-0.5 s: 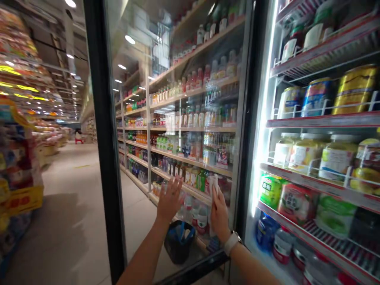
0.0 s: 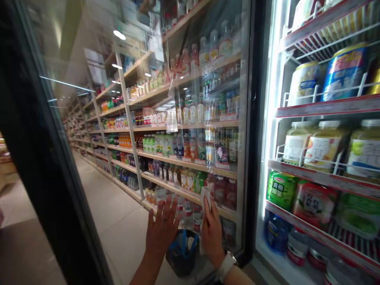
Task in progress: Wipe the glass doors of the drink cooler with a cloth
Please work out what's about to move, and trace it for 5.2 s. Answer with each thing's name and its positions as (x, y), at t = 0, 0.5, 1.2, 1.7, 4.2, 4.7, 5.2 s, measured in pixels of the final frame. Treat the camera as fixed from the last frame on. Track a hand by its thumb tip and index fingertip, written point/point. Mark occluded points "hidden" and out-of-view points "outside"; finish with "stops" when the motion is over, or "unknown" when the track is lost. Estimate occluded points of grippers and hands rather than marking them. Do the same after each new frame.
small pale cloth: (205, 199) (234, 230) outside hidden outside outside outside
glass cooler door: (169, 123) (170, 128) (169, 117) hidden outside stops
right hand: (207, 215)/(205, 199) (234, 255)/(234, 233) outside unknown

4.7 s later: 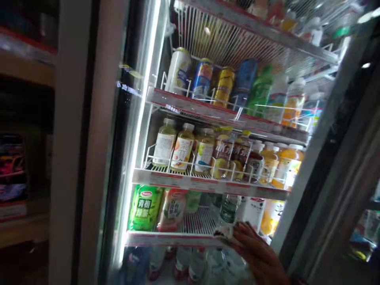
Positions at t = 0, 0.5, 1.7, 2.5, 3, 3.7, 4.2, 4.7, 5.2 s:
small pale cloth: (226, 233) (272, 228) (155, 183) (138, 225) (161, 147) (173, 139) (155, 205) (158, 207) (178, 156)
right hand: (239, 251)/(230, 242) (281, 259)/(288, 249) (169, 206)/(142, 191) (161, 244)/(130, 246) (179, 176)/(159, 149) (185, 176)/(170, 149) (169, 232)/(148, 218) (175, 230)/(152, 220) (188, 190)/(172, 171)

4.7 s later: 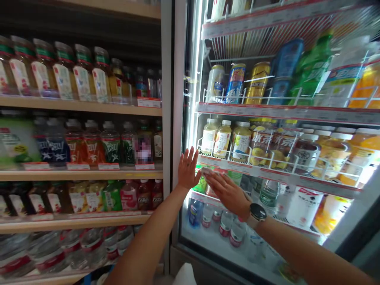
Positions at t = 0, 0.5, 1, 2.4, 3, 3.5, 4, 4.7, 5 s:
small pale cloth: (207, 173) (216, 145) (208, 182) (212, 187) (222, 175) (265, 143) (247, 194) (262, 189) (274, 162)
left hand: (202, 169)/(197, 152) (202, 168)/(197, 152) (201, 168)/(197, 152) (200, 169)/(196, 154) (200, 169)/(196, 154) (200, 168)/(196, 153) (239, 183)/(238, 165) (251, 188)/(249, 169) (251, 187)/(250, 168)
right hand: (217, 188)/(204, 178) (223, 166)/(212, 153) (220, 193)/(208, 185) (222, 199)/(208, 192) (233, 189)/(221, 181) (269, 167)/(261, 157) (259, 209)/(246, 201) (270, 206)/(260, 194) (276, 187)/(272, 172)

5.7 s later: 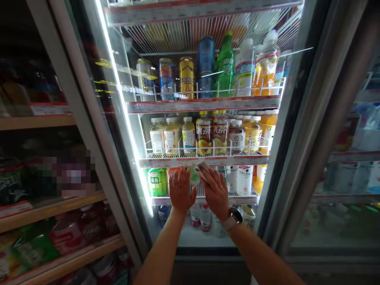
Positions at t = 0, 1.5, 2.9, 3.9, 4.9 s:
small pale cloth: (202, 168) (223, 187) (227, 203) (229, 199) (203, 219)
left hand: (195, 185)/(188, 172) (194, 188)/(189, 176) (205, 208)/(200, 197) (191, 213)/(188, 203) (192, 213)/(188, 203)
right hand: (209, 186)/(200, 176) (229, 203)/(225, 192) (236, 214)/(228, 209) (234, 210)/(233, 206) (212, 224)/(203, 221)

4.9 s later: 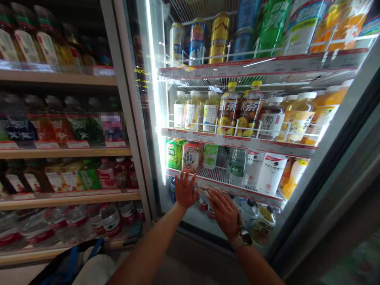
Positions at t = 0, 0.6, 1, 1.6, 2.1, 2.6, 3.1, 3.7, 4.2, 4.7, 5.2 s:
small pale cloth: (205, 195) (214, 195) (206, 195) (201, 204) (200, 201) (213, 185) (231, 173) (199, 184) (199, 183) (196, 188) (194, 179)
left hand: (197, 188)/(195, 175) (197, 188)/(195, 176) (196, 188)/(195, 176) (196, 188)/(195, 175) (195, 188)/(194, 176) (195, 188)/(195, 175) (194, 188)/(194, 176) (196, 205)/(194, 189) (202, 185)/(201, 179) (193, 179)/(200, 176) (206, 191)/(202, 176)
right hand: (214, 203)/(206, 196) (222, 207)/(214, 198) (214, 207)/(204, 200) (208, 212)/(198, 206) (203, 213)/(195, 208) (219, 199)/(211, 189) (231, 193)/(230, 180) (201, 200)/(196, 185) (203, 198)/(199, 185) (205, 199)/(198, 187) (213, 201)/(204, 193)

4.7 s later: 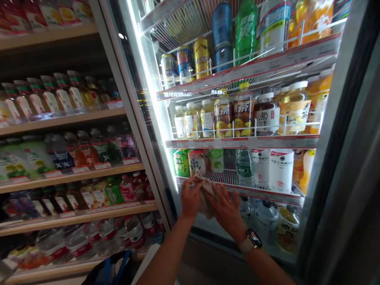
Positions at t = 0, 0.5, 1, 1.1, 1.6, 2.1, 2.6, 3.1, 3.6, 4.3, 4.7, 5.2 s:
small pale cloth: (203, 192) (200, 184) (169, 170) (167, 168) (161, 166) (167, 185) (167, 176) (160, 172) (162, 174) (176, 177) (162, 179) (185, 185)
left hand: (199, 184)/(205, 180) (214, 195)/(207, 180) (169, 169)/(160, 159) (173, 169)/(160, 159) (167, 164)/(152, 156) (168, 178)/(155, 171) (169, 175)/(157, 167) (166, 172)/(154, 164) (168, 175)/(158, 167) (184, 183)/(176, 173) (167, 179)/(158, 170) (188, 191)/(188, 181)
right hand: (215, 202)/(205, 192) (222, 204)/(212, 196) (220, 204)/(209, 198) (212, 198)/(201, 193) (170, 159)/(158, 146) (169, 160)/(159, 146) (170, 160)/(158, 146) (170, 160)/(159, 146) (185, 175)/(175, 163) (198, 181)/(191, 170) stops

